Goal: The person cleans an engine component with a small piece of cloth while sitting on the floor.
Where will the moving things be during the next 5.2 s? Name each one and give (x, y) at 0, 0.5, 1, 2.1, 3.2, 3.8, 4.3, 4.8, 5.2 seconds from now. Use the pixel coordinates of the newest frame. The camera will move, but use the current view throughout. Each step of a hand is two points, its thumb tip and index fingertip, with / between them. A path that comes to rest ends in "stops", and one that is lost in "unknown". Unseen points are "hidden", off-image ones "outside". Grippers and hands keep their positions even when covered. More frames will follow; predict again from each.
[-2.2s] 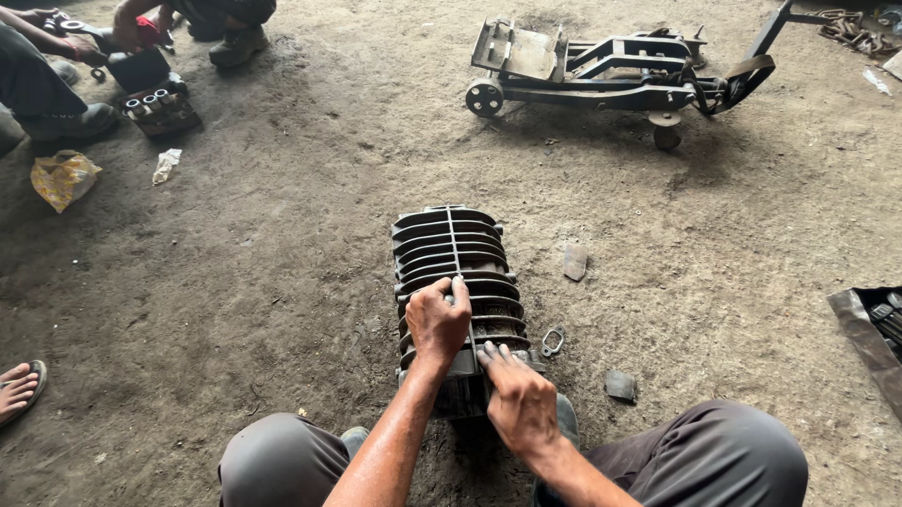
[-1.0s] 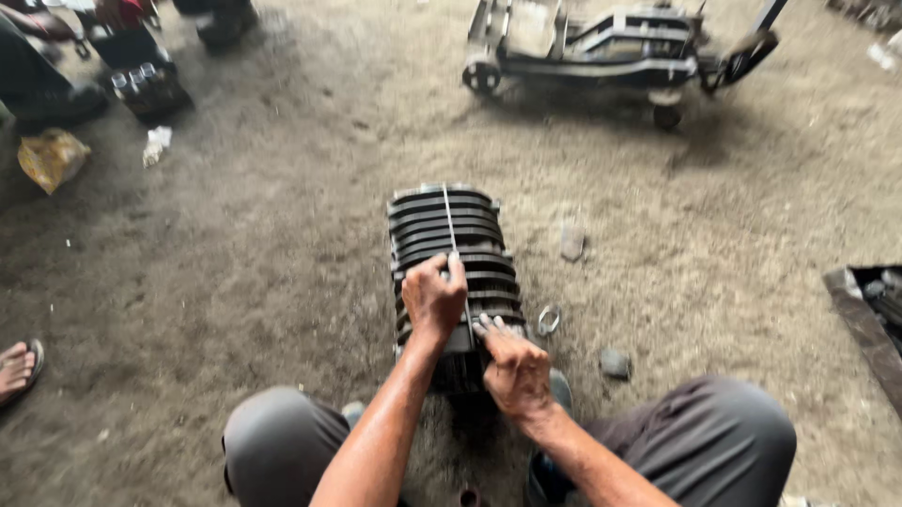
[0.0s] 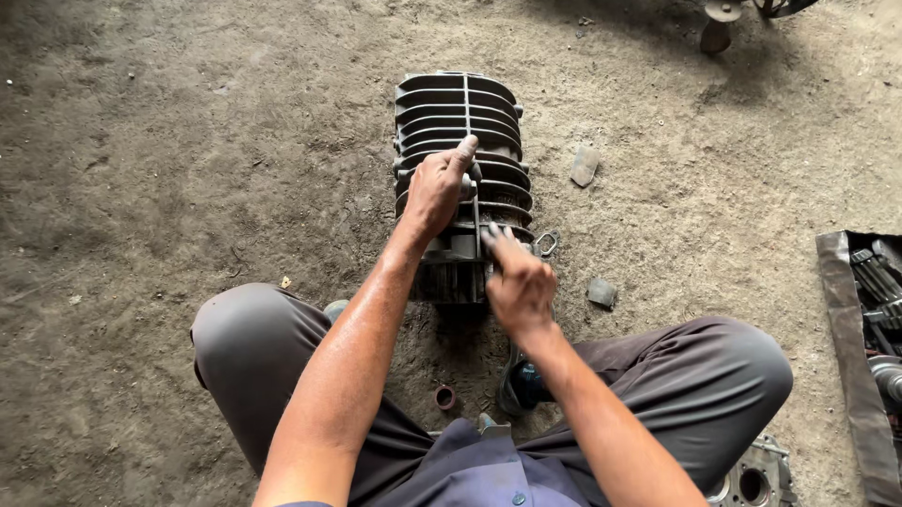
small dark grey cloth: (492, 232) hidden hidden hidden hidden (433, 257) (431, 261) (432, 259) (501, 297)
left hand: (468, 138)/(469, 183) (473, 140)/(459, 188) (484, 143)/(470, 189) (487, 147)/(469, 193) stops
right hand: (517, 265)/(493, 240) (490, 288)/(460, 252) (449, 268)/(444, 246) (458, 249)/(453, 247) (451, 252)/(450, 244) (430, 287)/(417, 274) (426, 285)/(418, 274) (441, 284)/(430, 266) (521, 305)/(503, 282)

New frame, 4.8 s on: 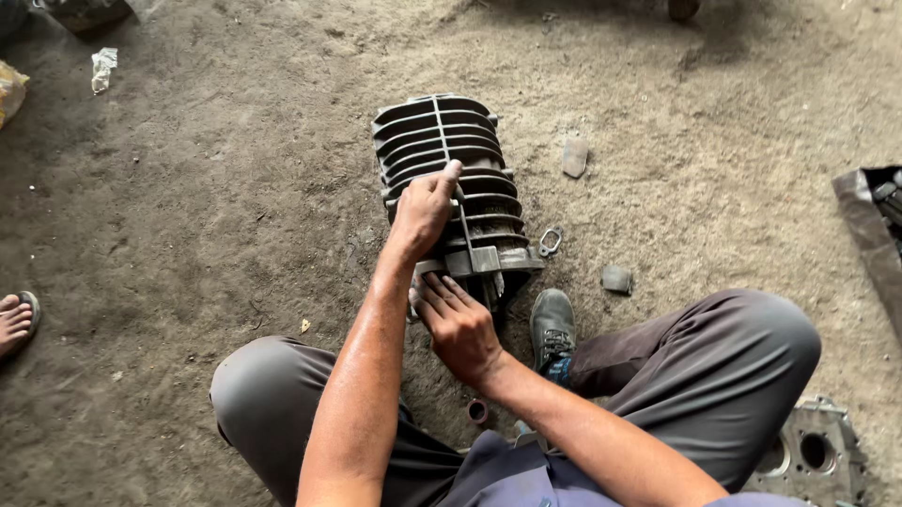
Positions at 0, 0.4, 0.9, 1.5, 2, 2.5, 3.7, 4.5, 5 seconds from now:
small dark grey cloth: (419, 284) (495, 309) (520, 258) (529, 258) (518, 271) (515, 257) (507, 266) stops
left hand: (452, 164)/(449, 208) (453, 166)/(450, 209) (445, 164)/(446, 208) (440, 167)/(436, 214) (438, 169)/(431, 216) stops
right hand: (432, 308)/(418, 291) (516, 313)/(495, 294) (548, 275)/(527, 254) (545, 272)/(523, 252) (538, 292)/(516, 265) (533, 274)/(510, 255) (530, 287)/(504, 260) (530, 288)/(507, 262) (535, 286)/(511, 266)

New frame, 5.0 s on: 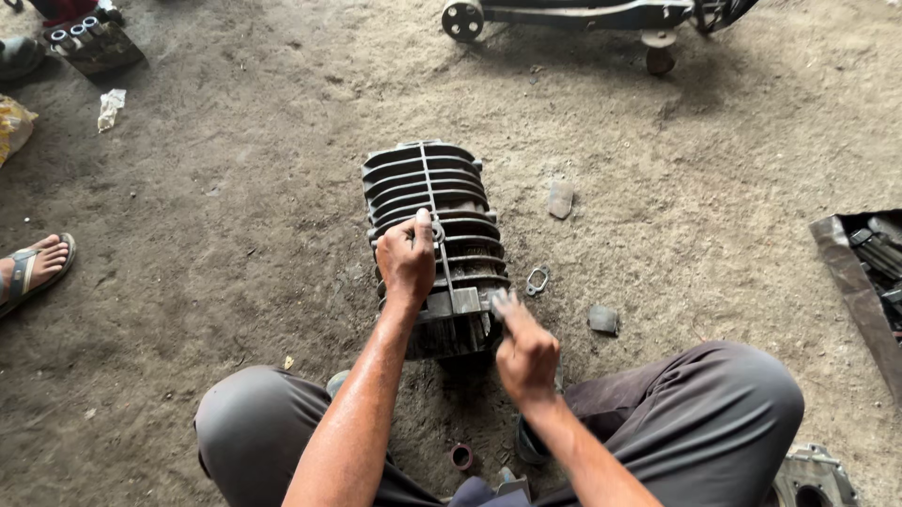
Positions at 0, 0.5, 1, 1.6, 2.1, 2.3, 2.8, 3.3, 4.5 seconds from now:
ribbed metal engine housing: (434, 246) (434, 242) (436, 240) (432, 245) (427, 249) (428, 247) (429, 251) (435, 252) (466, 255)
small dark grey cloth: (499, 300) (495, 288) (486, 301) (520, 292) (476, 300) (479, 313) (485, 309) (483, 297) (498, 294)
left hand: (421, 212)/(424, 252) (403, 214)/(409, 256) (365, 220)/(387, 253) (356, 226)/(382, 258) (359, 228)/(376, 263) (355, 226)/(374, 265) (378, 221)/(392, 263) (398, 212)/(408, 254) (423, 206)/(413, 243)
right hand: (522, 320)/(498, 300) (519, 307)/(493, 287) (512, 313)/(491, 293) (529, 296)/(524, 283) (494, 316)/(475, 293) (497, 329)/(475, 307) (503, 321)/(481, 305) (505, 315)/(482, 291) (509, 309)/(493, 286)

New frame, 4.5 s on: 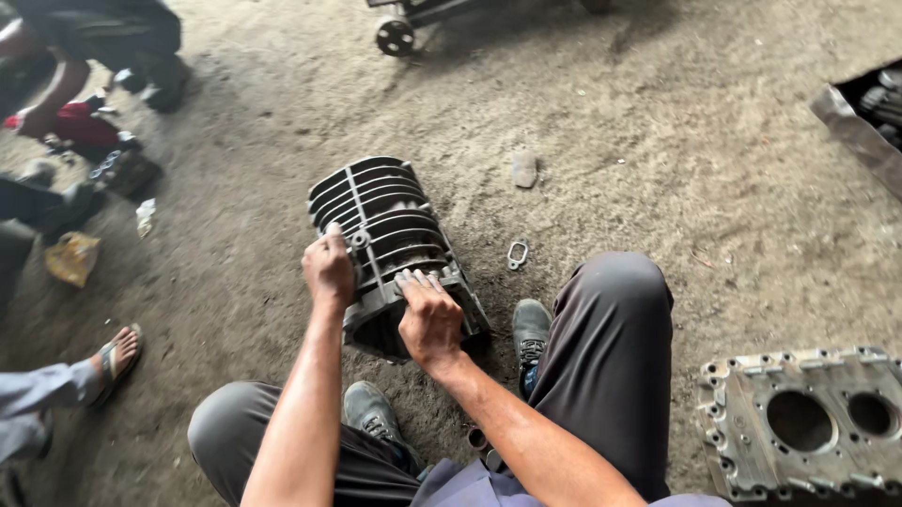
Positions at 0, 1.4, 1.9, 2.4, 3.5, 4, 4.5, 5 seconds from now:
ribbed metal engine housing: (390, 255) (388, 262) (382, 285) (385, 276) (377, 272) (353, 279) (367, 281) (353, 272)
small dark grey cloth: (406, 280) (411, 261) (402, 322) (382, 336) (431, 246) (415, 253) (448, 270) (379, 318)
left hand: (332, 224)/(341, 257) (354, 216)/(340, 226) (349, 237)/(326, 239) (357, 234)/(340, 235) (363, 268)/(349, 260) (352, 271)/(333, 269) (355, 289)/(346, 275) (308, 314)/(330, 291)
right hand: (417, 291)/(401, 275) (419, 261)/(409, 246) (408, 323)/(392, 299) (386, 338)/(373, 323) (434, 244)/(445, 252) (419, 250)/(426, 272) (443, 266)/(452, 267) (394, 331)/(375, 314)

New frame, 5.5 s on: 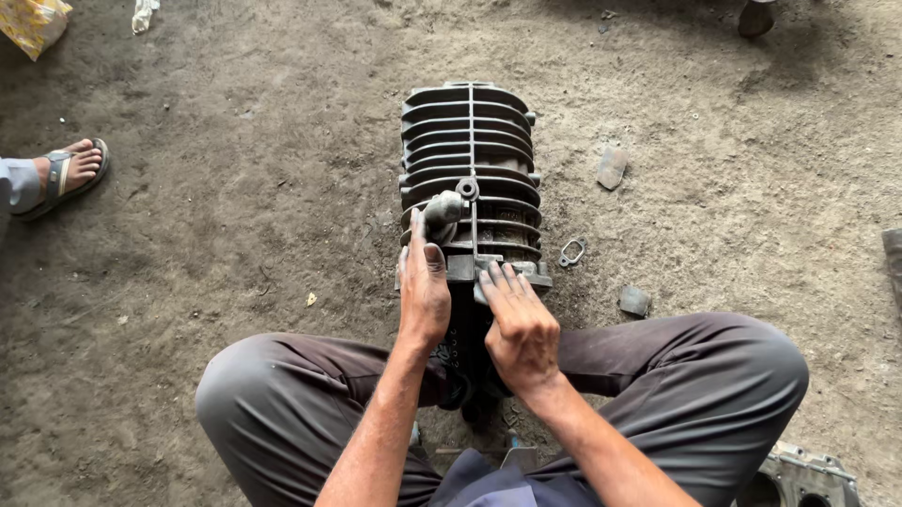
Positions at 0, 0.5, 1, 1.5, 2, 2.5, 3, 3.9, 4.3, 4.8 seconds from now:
ribbed metal engine housing: (471, 194) (467, 192) (471, 185) (469, 188) (482, 179) (472, 185) (477, 187) (474, 192) stops
small dark grey cloth: (486, 282) (484, 251) (482, 235) (532, 246) (504, 236) (525, 222) (491, 218) (531, 224) (513, 217) (494, 202)
left hand: (428, 246)/(418, 208) (440, 248)/(413, 210) (435, 245)/(413, 207) (447, 253)/(414, 199) (453, 246)/(424, 193) (451, 248)/(418, 199) (449, 249)/(420, 199) (460, 251)/(418, 203) (471, 251)/(418, 202) (467, 212)/(435, 192)
right hand: (511, 305)/(486, 272) (503, 270)/(484, 243) (502, 247)/(482, 226) (550, 259)/(533, 244) (515, 243)/(502, 234) (540, 237)/(533, 214) (513, 233)/(489, 216) (540, 231)/(532, 223) (524, 231)/(515, 213) (510, 221)/(489, 198)

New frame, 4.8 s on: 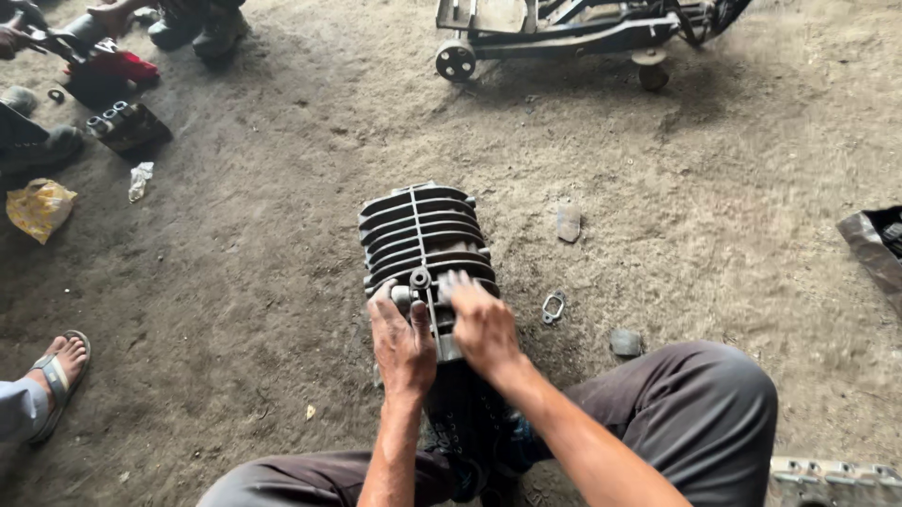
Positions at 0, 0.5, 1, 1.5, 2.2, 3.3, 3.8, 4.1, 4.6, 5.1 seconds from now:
small dark grey cloth: (450, 284) (452, 336) (495, 357) (456, 378) (448, 348) (445, 343) (441, 320) (441, 336) (442, 328) (446, 328)
left hand: (420, 301)/(394, 288) (404, 313)/(393, 283) (385, 343)/(381, 323) (441, 377)/(431, 365) (439, 376)/(431, 356) (447, 367)/(446, 354) (445, 343)/(444, 342) (446, 362)/(444, 356) (438, 350)/(439, 345) (444, 350)/(445, 345)
right hand: (466, 299)/(444, 283) (475, 348)/(448, 330) (505, 347)/(496, 335) (463, 361)/(456, 354) (470, 367)/(463, 334) (471, 365)/(453, 336) (463, 364)/(452, 322) (467, 374)/(454, 335) stops

